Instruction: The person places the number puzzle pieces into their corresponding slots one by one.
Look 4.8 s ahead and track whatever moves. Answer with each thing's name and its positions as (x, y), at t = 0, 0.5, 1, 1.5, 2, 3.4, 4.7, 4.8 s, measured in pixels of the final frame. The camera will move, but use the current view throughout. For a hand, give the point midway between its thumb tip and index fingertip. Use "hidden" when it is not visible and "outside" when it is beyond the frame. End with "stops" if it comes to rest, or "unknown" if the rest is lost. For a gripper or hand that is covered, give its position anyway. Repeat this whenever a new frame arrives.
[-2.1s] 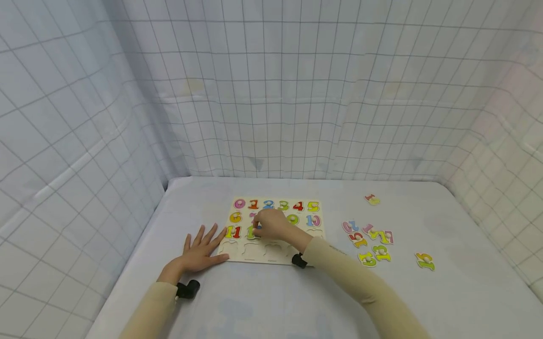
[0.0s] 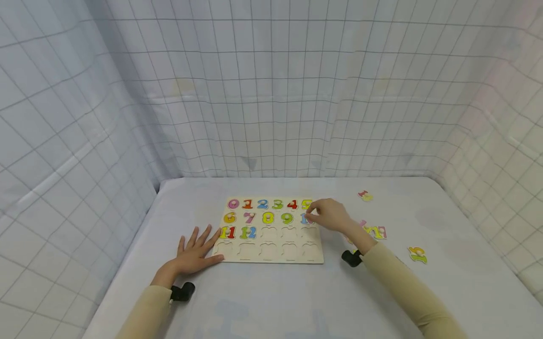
yellow and green number 13 puzzle piece: (375, 248) (375, 248) (376, 248) (375, 248) (375, 246) (269, 232) stops
right hand: (297, 216) (346, 222) (364, 247) (366, 248) (365, 245) (264, 231) (268, 231) (275, 229)

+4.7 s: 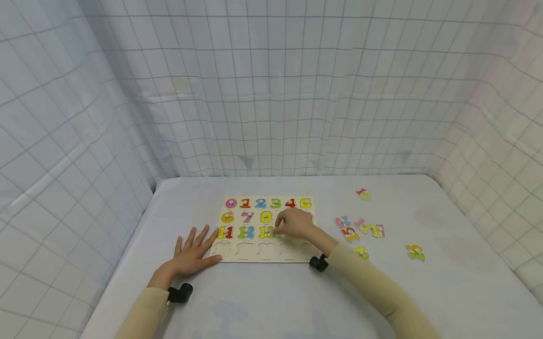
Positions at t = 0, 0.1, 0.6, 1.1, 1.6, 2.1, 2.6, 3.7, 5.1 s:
pink and yellow number 14 puzzle piece: (362, 225) (362, 225) (362, 225) (362, 225) (361, 224) (351, 216) (298, 227) (286, 232) (287, 232)
right hand: (267, 230) (274, 229) (324, 214) (352, 223) (356, 226) (342, 217) (291, 227) (278, 232) (340, 234)

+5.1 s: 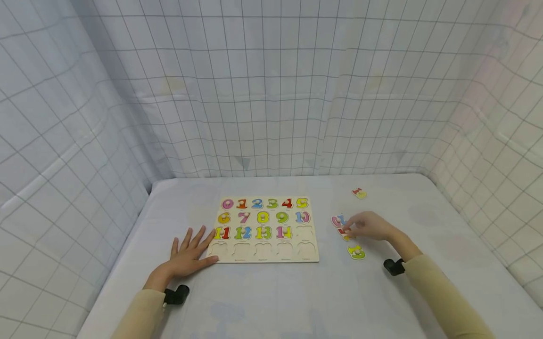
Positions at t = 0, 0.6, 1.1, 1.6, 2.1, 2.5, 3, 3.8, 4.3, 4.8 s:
orange and red number 15 puzzle piece: (346, 234) (346, 233) (334, 229) (336, 229) (327, 226) (307, 230) stops
right hand: (337, 233) (336, 232) (326, 228) (327, 228) (317, 225) (299, 229) (296, 232) (296, 233) (325, 207) (359, 209)

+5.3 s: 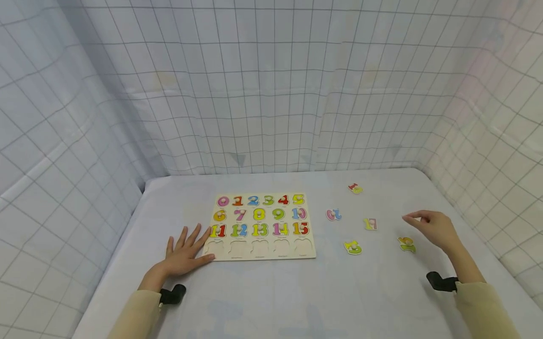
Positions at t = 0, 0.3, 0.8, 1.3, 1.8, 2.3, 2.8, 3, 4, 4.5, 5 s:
green and orange number 16 puzzle piece: (407, 244) (407, 244) (406, 244) (406, 244) (396, 238) (323, 229) (245, 238) (229, 243) (214, 249) stops
right hand: (395, 219) (399, 239) (397, 243) (398, 244) (386, 236) (314, 229) (236, 239) (221, 242) (205, 250) (209, 246) (281, 219)

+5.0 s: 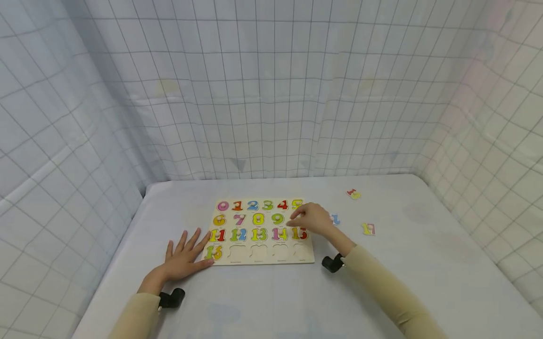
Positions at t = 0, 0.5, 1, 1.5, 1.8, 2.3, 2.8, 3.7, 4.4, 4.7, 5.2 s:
yellow and pink number 17 puzzle piece: (368, 229) (368, 229) (369, 229) (369, 228) (357, 219) (297, 219) (245, 247) (236, 253) stops
right hand: (280, 223) (345, 220) (360, 228) (361, 226) (348, 218) (288, 218) (238, 245) (227, 252) (232, 247) (267, 215) (332, 188)

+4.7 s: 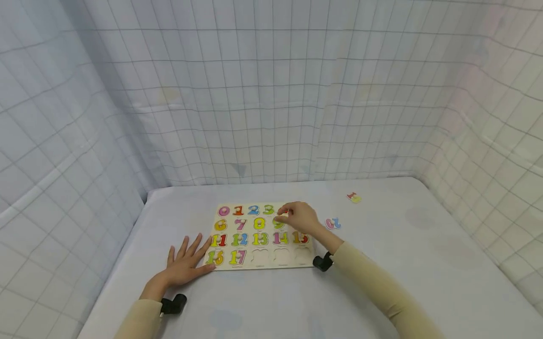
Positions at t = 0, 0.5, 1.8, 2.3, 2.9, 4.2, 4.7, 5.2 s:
red and yellow number 18 puzzle piece: (354, 197) hidden (340, 194) (279, 222) (259, 254) stops
right hand: (268, 219) (332, 191) (332, 193) (270, 221) (251, 254) (251, 254) (313, 246) (345, 255)

